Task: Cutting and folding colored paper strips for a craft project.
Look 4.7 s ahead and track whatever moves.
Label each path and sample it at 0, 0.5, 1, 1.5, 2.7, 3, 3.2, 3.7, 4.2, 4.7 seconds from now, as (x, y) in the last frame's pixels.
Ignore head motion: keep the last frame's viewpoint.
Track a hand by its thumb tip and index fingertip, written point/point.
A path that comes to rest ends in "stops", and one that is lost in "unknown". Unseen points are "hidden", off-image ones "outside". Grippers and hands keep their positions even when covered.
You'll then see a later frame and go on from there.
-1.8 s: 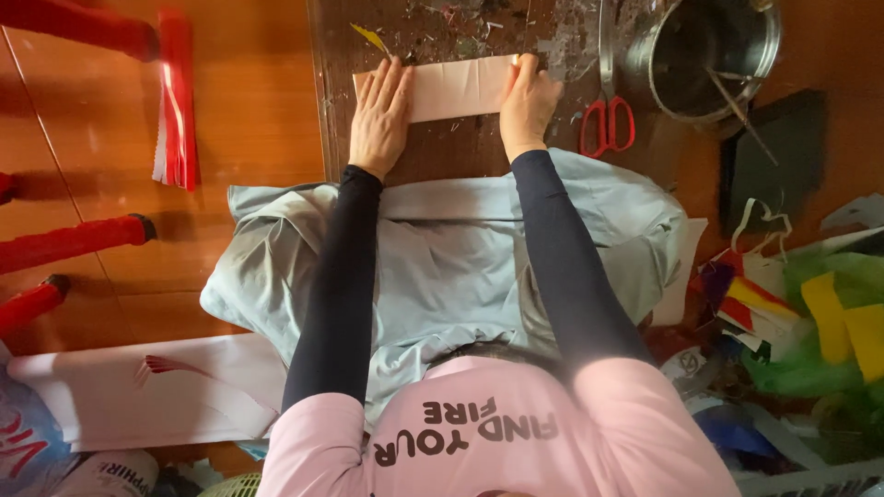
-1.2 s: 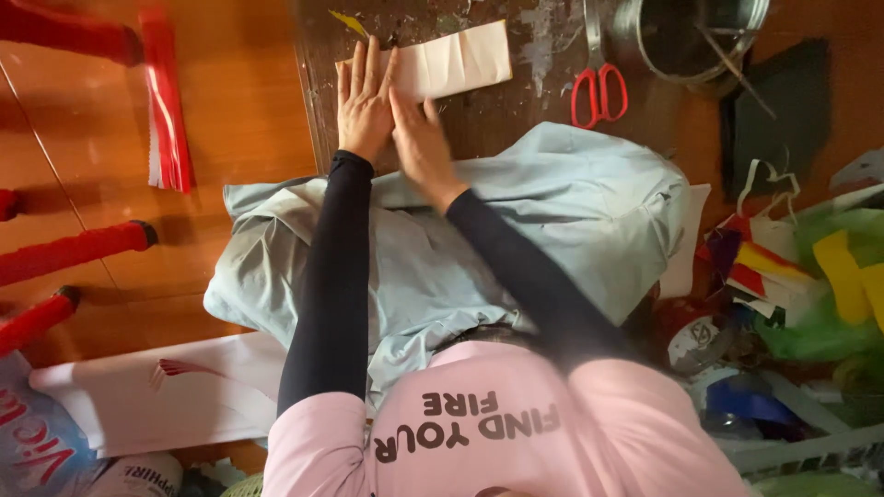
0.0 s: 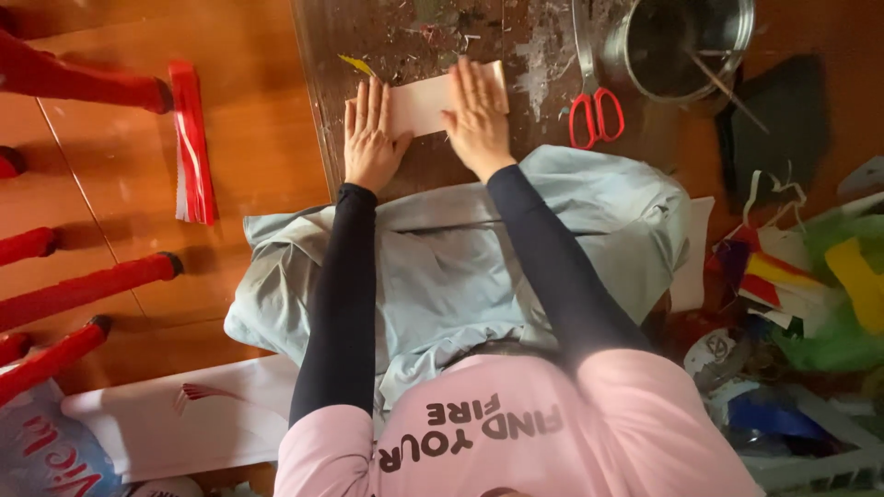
white and yellow paper strip stack: (428, 105) (421, 101) (417, 98) (413, 122) (379, 162) (388, 158) (392, 157) (447, 170) (431, 211) (411, 236)
red-handled scissors: (588, 83) (588, 83) (588, 83) (588, 83) (461, 212) (463, 212) (466, 211) (515, 185) (480, 223) (496, 251)
left hand: (407, 130)/(387, 83) (371, 136)/(358, 91) (373, 134)/(360, 93) (429, 131)/(440, 123) (420, 163)/(427, 151) (427, 162)/(433, 151) (433, 159)/(440, 149) (460, 240)/(463, 219) (407, 173)/(417, 167) (429, 212)/(434, 201)
right hand: (439, 110)/(453, 65) (466, 103)/(488, 51) (485, 85)/(498, 77) (492, 109)/(494, 116) (453, 243)/(451, 211) (454, 233)/(453, 214) (459, 227)/(456, 216) (492, 212)/(498, 186) (469, 255)/(474, 228) (491, 283)/(494, 236)

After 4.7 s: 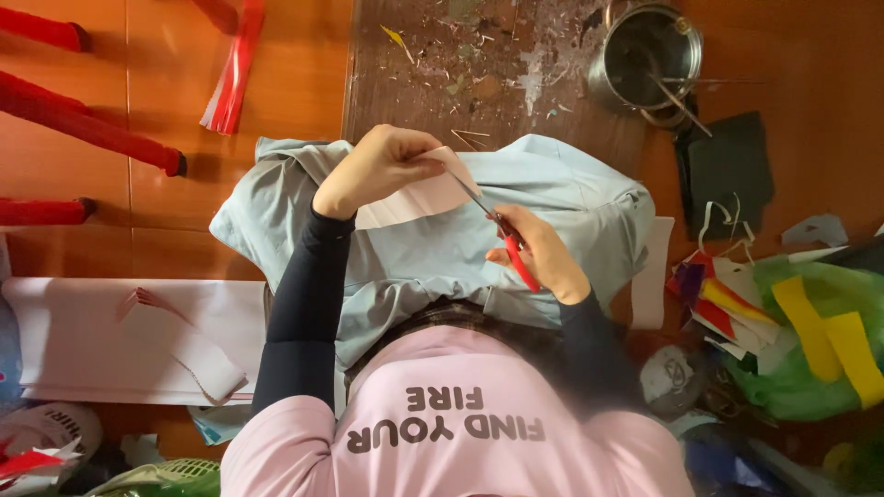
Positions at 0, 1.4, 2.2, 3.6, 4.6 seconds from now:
white and yellow paper strip stack: (418, 191) (419, 142) (419, 159) (442, 181) (411, 151)
red-handled scissors: (497, 221) (464, 170) (466, 182) (481, 216) (477, 238)
left hand: (441, 169)/(447, 162) (418, 105)/(417, 94) (415, 109)/(418, 99) (441, 136)/(442, 129) (400, 112)/(397, 103)
right hand: (482, 258)/(493, 213) (451, 202)/(453, 179) (463, 216)/(452, 195) (455, 205)/(451, 190) (458, 236)/(455, 210)

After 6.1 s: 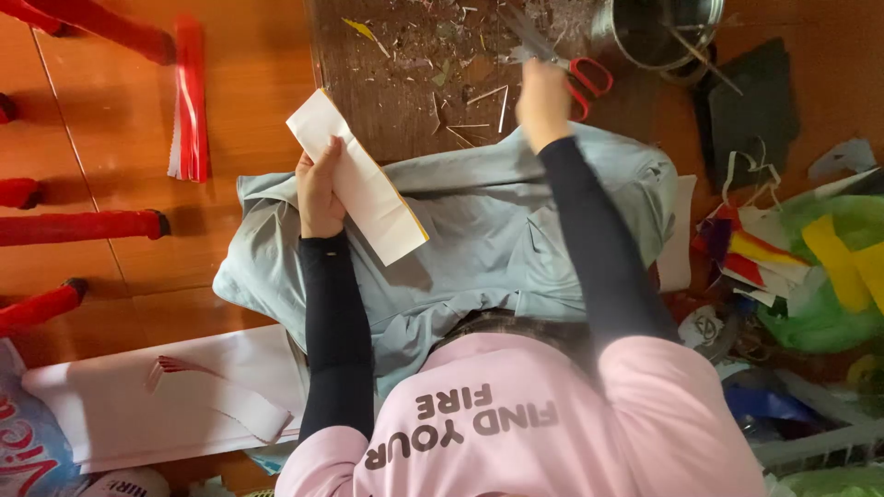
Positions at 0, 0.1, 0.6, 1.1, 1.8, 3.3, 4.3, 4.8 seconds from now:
black-handled scissors: hidden hidden hidden hidden hidden (707, 28) outside (788, 5)
bunch of thin paper trimmings: (470, 115) (470, 115) (470, 115) (449, 116) (511, 103) (688, 128) (676, 131) (676, 131)
left hand: (332, 137)/(333, 129) (332, 136)/(334, 128) (332, 138)/(334, 131) (336, 139)/(338, 134) (349, 145)/(353, 132) (343, 146)/(340, 130) (332, 125)/(333, 109) (324, 122)/(331, 104)
right hand: (529, 83)/(529, 76) (496, 106)/(500, 81) (466, 80)/(467, 46) (449, 149)/(428, 120) (497, 98)/(500, 96) (696, 131)/(701, 130) (690, 35)/(706, 17) (747, 53)/(792, 13)

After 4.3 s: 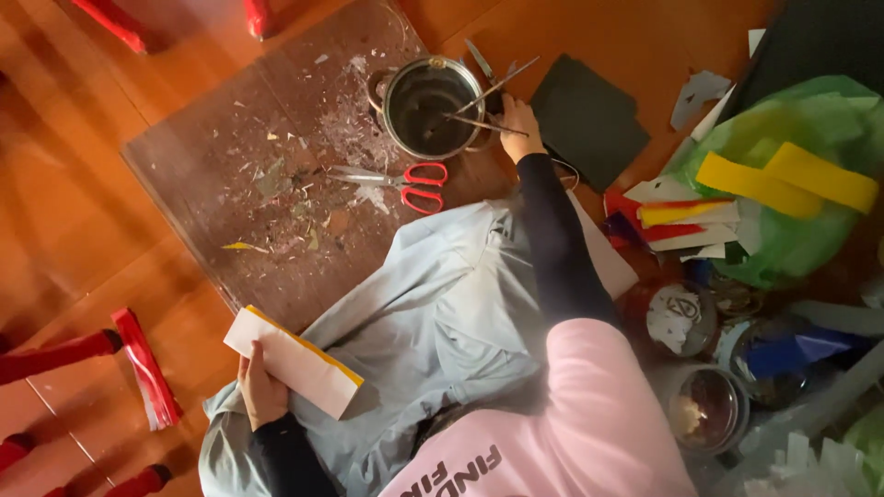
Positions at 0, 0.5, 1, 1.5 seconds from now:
white and yellow paper strip stack: (293, 362) (291, 359) (310, 341) (277, 351)
black-handled scissors: (493, 87) (535, 72) (399, 346) (349, 362)
left hand: (255, 342)/(254, 327) (245, 345)/(249, 326) (273, 337)/(276, 328) (317, 382)/(320, 368)
right hand: (503, 113)/(505, 95) (545, 106)/(554, 66) (399, 362)/(383, 309) (367, 392)/(358, 341)

